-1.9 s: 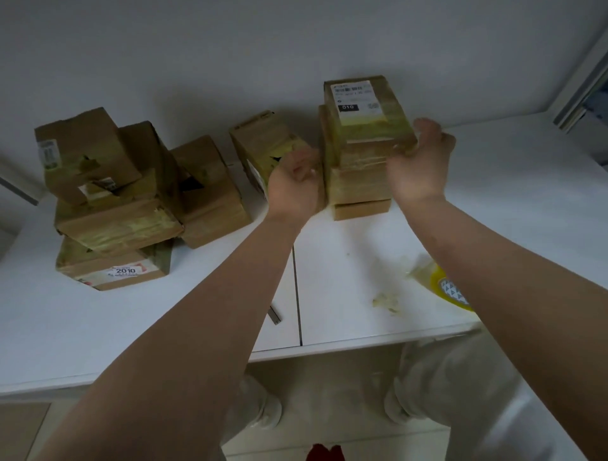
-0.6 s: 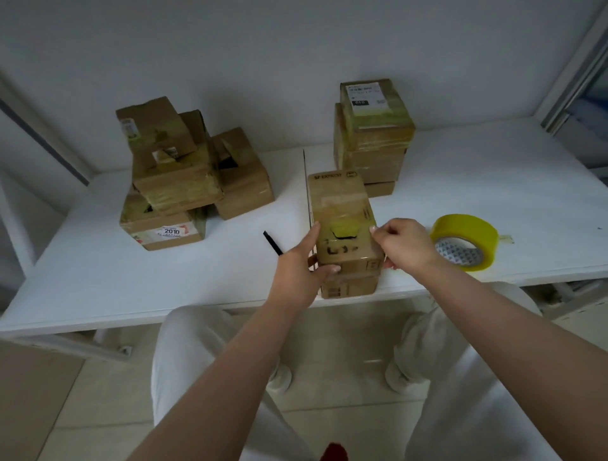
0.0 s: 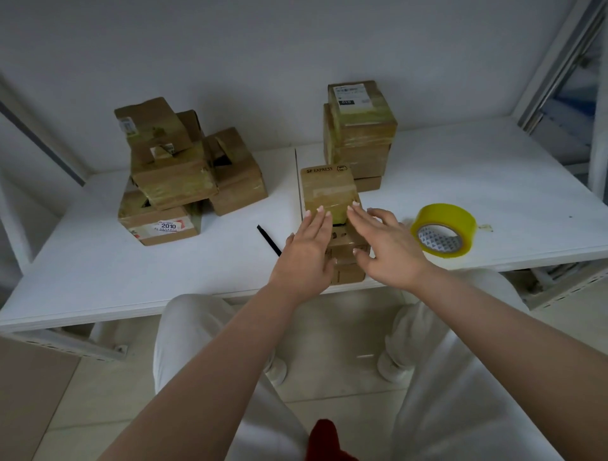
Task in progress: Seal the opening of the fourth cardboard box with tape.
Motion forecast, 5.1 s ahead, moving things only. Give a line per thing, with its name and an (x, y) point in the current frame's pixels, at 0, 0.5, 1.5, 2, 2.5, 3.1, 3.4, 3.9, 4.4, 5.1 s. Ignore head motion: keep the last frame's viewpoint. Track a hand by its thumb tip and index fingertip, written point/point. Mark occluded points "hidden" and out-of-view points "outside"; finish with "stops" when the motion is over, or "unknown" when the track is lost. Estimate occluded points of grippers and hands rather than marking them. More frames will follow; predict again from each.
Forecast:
brown SF Express cardboard box: (333, 221) (332, 219) (341, 217) (343, 207) (335, 207) (329, 211) (331, 214) (331, 214) (329, 212) (327, 212)
yellow roll of packing tape: (444, 230) (444, 230) (444, 230) (443, 231) (438, 237) (443, 219) (434, 217) (401, 220) (391, 212) (390, 218)
left hand: (331, 256)/(327, 212) (334, 255)/(328, 212) (326, 233)/(327, 209) (367, 238)/(346, 192) (347, 238)/(338, 205) (342, 238)/(340, 204) (347, 151)/(339, 175) (322, 194)/(311, 211) (322, 199)/(302, 200) (367, 243)/(344, 195)
right hand: (353, 247)/(348, 204) (351, 250)/(343, 211) (384, 220)/(386, 195) (400, 205)/(413, 209) (419, 220)/(417, 218) (408, 185)/(414, 187) (388, 185)/(393, 188) (362, 186)/(370, 191) (343, 193)/(361, 189) (343, 195)/(360, 195)

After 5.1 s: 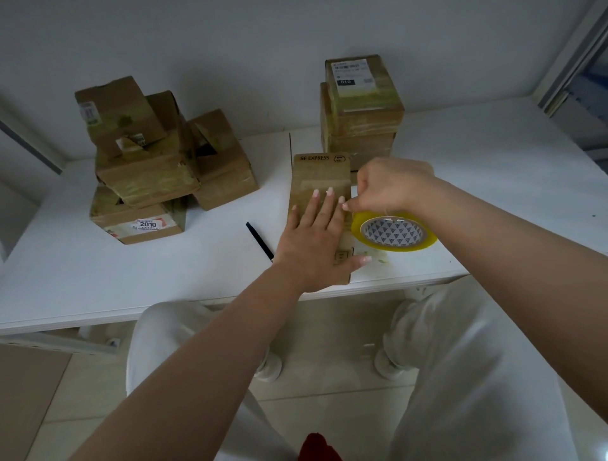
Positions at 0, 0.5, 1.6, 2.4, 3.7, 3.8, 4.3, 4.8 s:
yellow roll of packing tape: (393, 226) (402, 235) (396, 241) (397, 242) (417, 257) (417, 256) (418, 268) (409, 267)
slim black utility knife: (260, 241) (260, 241) (244, 206) (340, 212) (340, 183) (339, 182) (251, 206) (255, 250)
left hand: (366, 254)/(341, 195) (363, 250)/(337, 196) (239, 213)/(252, 216) (336, 209)/(329, 234) (348, 190)/(320, 189) (354, 193)/(321, 190) (264, 210)/(250, 211) (353, 243)/(336, 196)
right hand: (339, 198)/(359, 197) (357, 207)/(360, 211) (357, 206)/(353, 211) (363, 202)/(357, 208) (394, 208)/(387, 212) (392, 209)/(385, 214) (393, 218)/(388, 225) (386, 219)/(382, 225)

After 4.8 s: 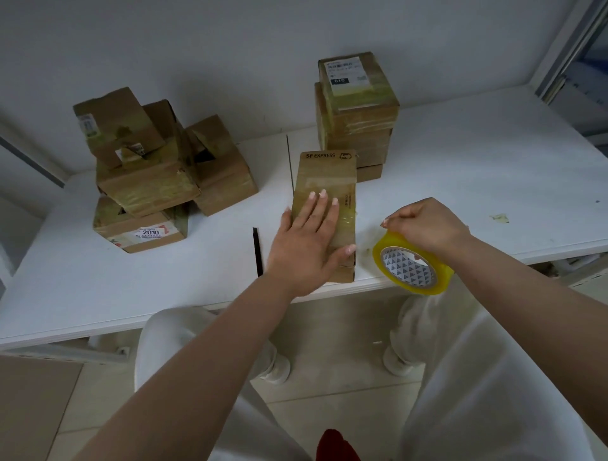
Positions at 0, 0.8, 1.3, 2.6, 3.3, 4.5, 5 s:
brown SF Express cardboard box: (325, 215) (325, 215) (325, 215) (324, 215) (323, 213) (299, 221) (305, 203)
yellow roll of packing tape: (411, 262) (423, 257) (417, 275) (396, 242) (391, 242) (419, 263) (415, 253)
left hand: (353, 241)/(335, 195) (397, 219)/(366, 228) (379, 220)/(370, 248) (288, 214)/(296, 242) (355, 201)/(311, 180) (288, 206)/(265, 191) (265, 195)/(275, 192)
right hand: (386, 215)/(382, 221) (387, 210)/(374, 212) (378, 225)/(366, 223) (366, 210)/(384, 226) (366, 212)/(378, 227) (400, 223)/(410, 243) (386, 217)/(391, 230)

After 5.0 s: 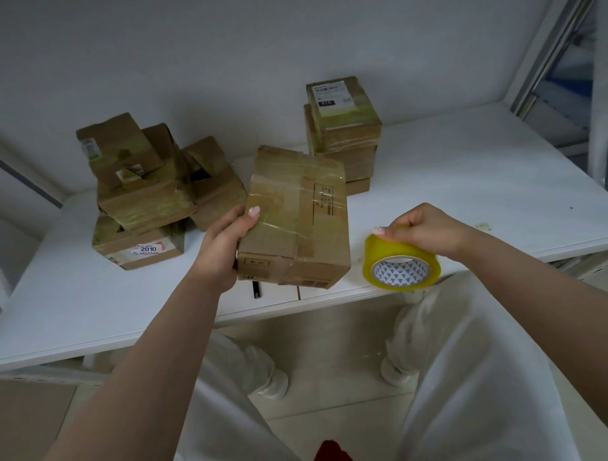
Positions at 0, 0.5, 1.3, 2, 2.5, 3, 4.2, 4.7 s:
brown SF Express cardboard box: (295, 217) (278, 221) (311, 237) (312, 243) (336, 253) (336, 253) (328, 231) (311, 260)
yellow roll of packing tape: (401, 260) (386, 246) (401, 236) (389, 249) (333, 220) (340, 219) (401, 245) (299, 245)
left hand: (258, 210)/(267, 207) (234, 216)/(249, 217) (266, 243)/(281, 242) (369, 267)/(302, 226) (317, 252)/(290, 225) (337, 258)/(321, 219) (361, 265)/(362, 208) (304, 280)/(292, 245)
right hand: (372, 228)/(378, 240) (378, 208)/(376, 226) (376, 196)/(384, 210) (350, 228)/(365, 236) (313, 195)/(313, 197) (309, 185)/(326, 204) (381, 211)/(382, 225) (273, 223)/(294, 236)

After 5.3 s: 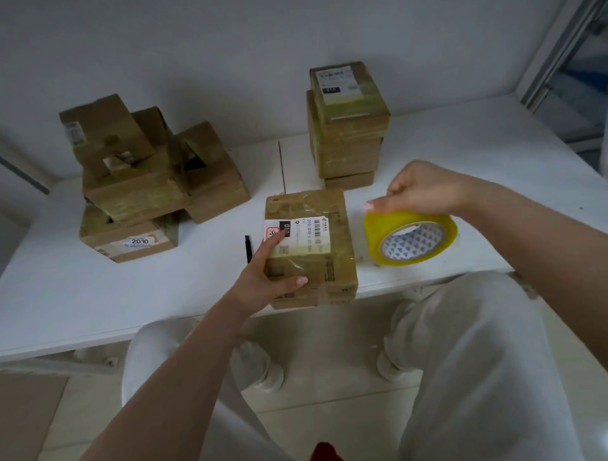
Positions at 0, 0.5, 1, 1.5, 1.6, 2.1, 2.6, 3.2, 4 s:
brown SF Express cardboard box: (310, 248) (311, 247) (313, 246) (307, 240) (317, 238) (303, 260) (303, 241) stops
yellow roll of packing tape: (410, 235) (413, 264) (407, 272) (397, 257) (394, 245) (307, 227) (382, 224) (376, 259) (371, 250)
left hand: (303, 281)/(288, 234) (305, 281)/(288, 234) (354, 261)/(302, 214) (352, 266)/(303, 215) (348, 257)/(300, 212) (300, 263)/(281, 223) (304, 268)/(287, 216) (308, 271)/(288, 219) (338, 263)/(326, 201)
right hand: (360, 206)/(391, 216) (376, 236)/(395, 248) (373, 245)/(393, 259) (365, 227)/(384, 242) (360, 214)/(375, 227) (290, 200)/(297, 212) (329, 192)/(357, 203) (346, 226)/(360, 241) (349, 219)/(355, 235)

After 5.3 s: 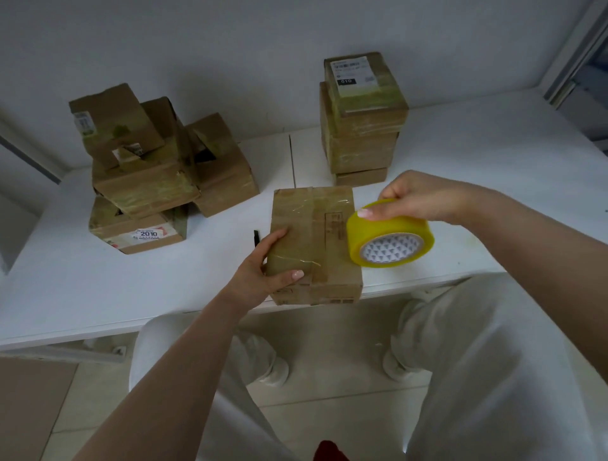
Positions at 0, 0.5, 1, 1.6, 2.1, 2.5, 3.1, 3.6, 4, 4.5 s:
brown SF Express cardboard box: (314, 245) (318, 244) (318, 243) (351, 252) (347, 250) (349, 235) (348, 233) (329, 253) (316, 254) (320, 246)
yellow roll of packing tape: (389, 237) (398, 264) (402, 263) (342, 214) (338, 212) (424, 252) (420, 253) (339, 228) (294, 236) (424, 240)
left hand: (301, 269)/(289, 228) (304, 271)/(293, 229) (375, 287)/(317, 221) (346, 258)/(320, 221) (345, 249)/(328, 215) (351, 253)/(335, 204) (390, 263)/(386, 203) (309, 259)/(298, 216) (299, 273)/(281, 239) (298, 271)/(285, 233)
right hand: (358, 211)/(377, 223) (368, 241)/(383, 245) (367, 239)/(396, 250) (326, 187)/(325, 200) (310, 184)/(320, 199) (394, 226)/(404, 236) (392, 226)/(399, 235) (336, 200)/(336, 214) (282, 216)/(287, 227) (381, 211)/(410, 225)

